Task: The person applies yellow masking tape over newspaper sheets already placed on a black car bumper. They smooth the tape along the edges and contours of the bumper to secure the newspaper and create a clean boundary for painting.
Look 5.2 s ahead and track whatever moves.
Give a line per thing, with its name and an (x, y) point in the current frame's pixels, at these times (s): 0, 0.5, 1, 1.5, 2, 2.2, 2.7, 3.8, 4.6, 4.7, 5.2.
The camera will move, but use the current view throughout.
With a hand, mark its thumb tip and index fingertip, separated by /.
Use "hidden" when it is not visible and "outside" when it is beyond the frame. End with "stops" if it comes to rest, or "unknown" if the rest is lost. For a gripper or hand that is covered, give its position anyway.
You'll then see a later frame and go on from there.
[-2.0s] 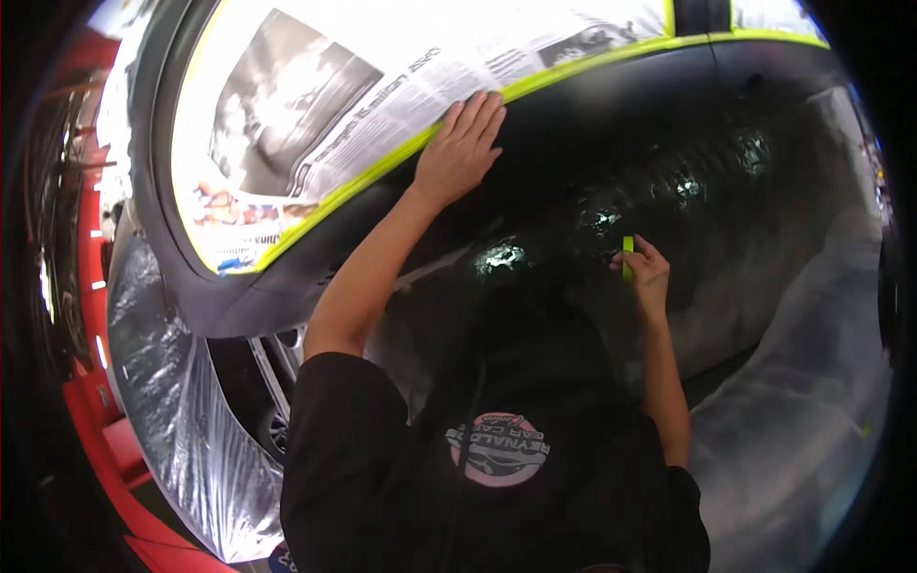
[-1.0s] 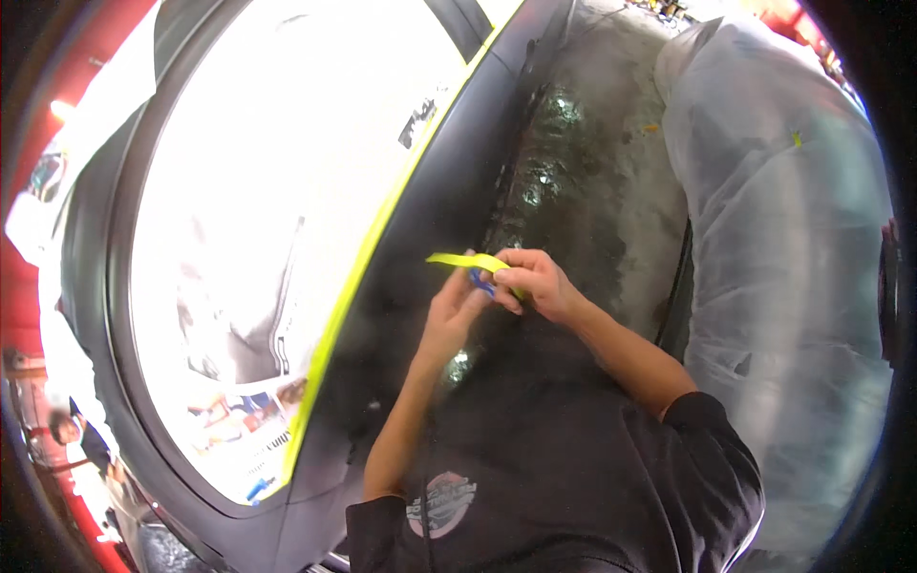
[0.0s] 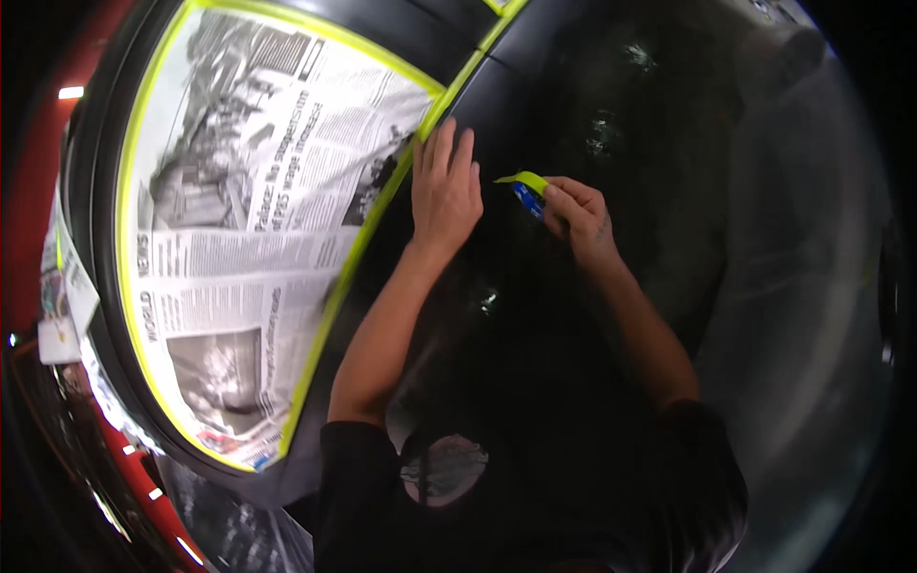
thin yellow masking tape roll with blue core: (532, 195) (447, 272) (432, 331) hidden hidden hidden hidden (268, 393) (253, 391) (255, 395) (261, 392)
short strip of yellow masking tape: hidden (404, 273) (344, 435) (299, 389) (272, 388) (269, 390) (253, 396) (237, 401) stops
left hand: (482, 170)/(459, 134) (377, 281)/(388, 274) (335, 429)/(326, 430) (294, 391)/(282, 387) (276, 390)/(259, 395) (274, 390)/(256, 399) (260, 396)/(243, 404) (225, 408)/(220, 407) (218, 399)/(213, 400) (218, 398)/(213, 401) (216, 398)/(203, 401)
right hand: (547, 195)/(532, 196) (441, 271)/(432, 277) (427, 315)/(433, 325) (263, 377)/(218, 391) (236, 394)/(207, 395) (226, 395)/(203, 392) (236, 388)/(231, 378) (243, 396)/(229, 384) (240, 384)/(231, 380) stops

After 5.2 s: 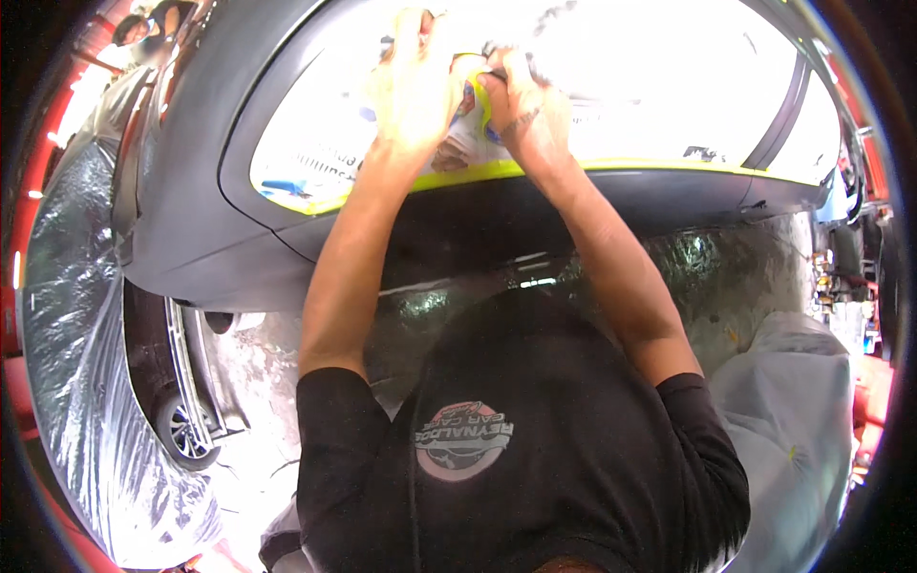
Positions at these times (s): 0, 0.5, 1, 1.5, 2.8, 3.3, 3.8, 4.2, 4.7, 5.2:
thin yellow masking tape roll with blue core: (491, 122) (512, 177) (493, 184) (666, 151) hidden hidden hidden hidden hidden hidden
left hand: (463, 52)/(449, 32) (479, 74)/(476, 44) (460, 54)/(441, 17) (461, 29)/(462, 16) unknown
right hand: (484, 82)/(494, 64) (513, 151)/(494, 105) (489, 142)/(486, 106) (677, 138)/(679, 101) unknown

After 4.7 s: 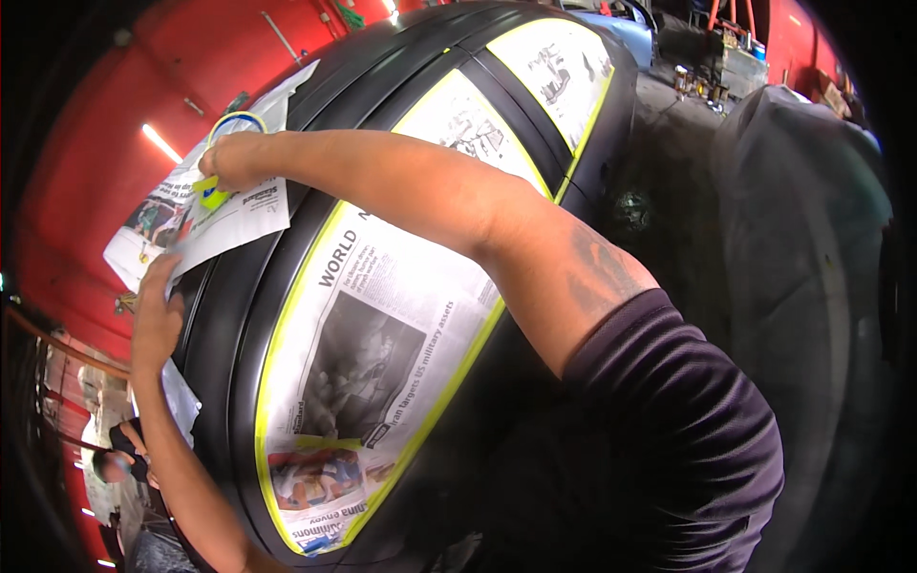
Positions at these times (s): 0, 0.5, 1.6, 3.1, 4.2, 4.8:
thin yellow masking tape roll with blue core: (236, 132) (267, 78) (616, 100) (628, 90) (615, 91) (604, 106)
yellow masking tape roll with blue core: (209, 183) (238, 143) (465, 21) hidden hidden hidden
yellow masking tape roll with blue core: (215, 199) (235, 176) (470, 29) hidden hidden hidden
left hand: (163, 304)/(172, 256) (237, 190)/(221, 164) (616, 112)/(604, 94) (640, 101)/(638, 94) (603, 71)/(601, 72) (564, 49)/(566, 50)
right hand: (223, 190)/(211, 181) (255, 121)/(234, 118) (630, 103)/(623, 92) (643, 97)/(641, 94) (621, 97)/(617, 91) (605, 105)/(597, 95)

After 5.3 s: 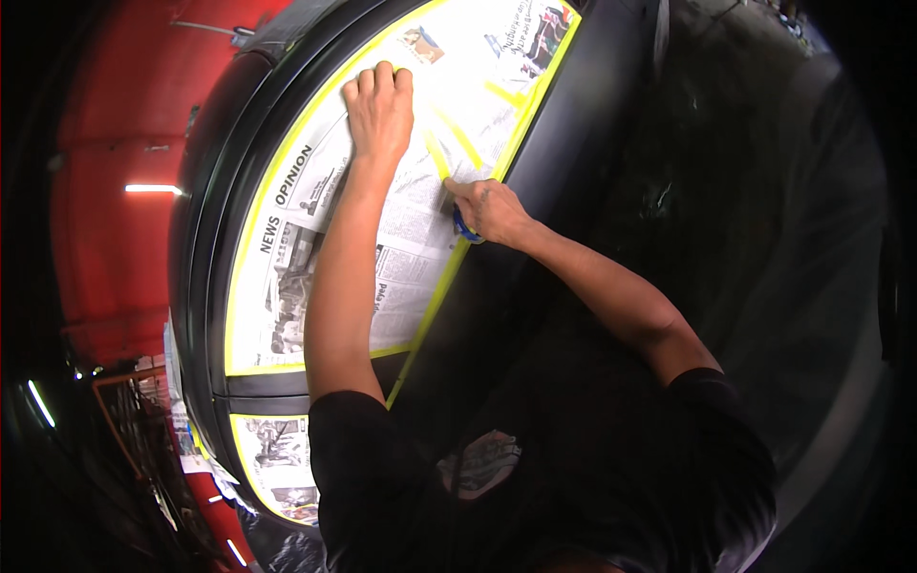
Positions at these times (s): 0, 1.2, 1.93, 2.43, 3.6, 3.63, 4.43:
thin yellow masking tape roll with blue core: (467, 223) (475, 275) (425, 463) (383, 503) (339, 508) stops
left hand: (409, 96)/(400, 75) (431, 175)/(418, 141) (420, 465)/(422, 460) (367, 507)/(367, 510) (280, 492)/(275, 494) (280, 492)/(275, 494) (296, 494)/(291, 491)
right hand: (462, 199)/(451, 187) (469, 270)/(455, 257) (430, 467)/(413, 465) (390, 499)/(375, 503) (345, 507)/(332, 504) stops

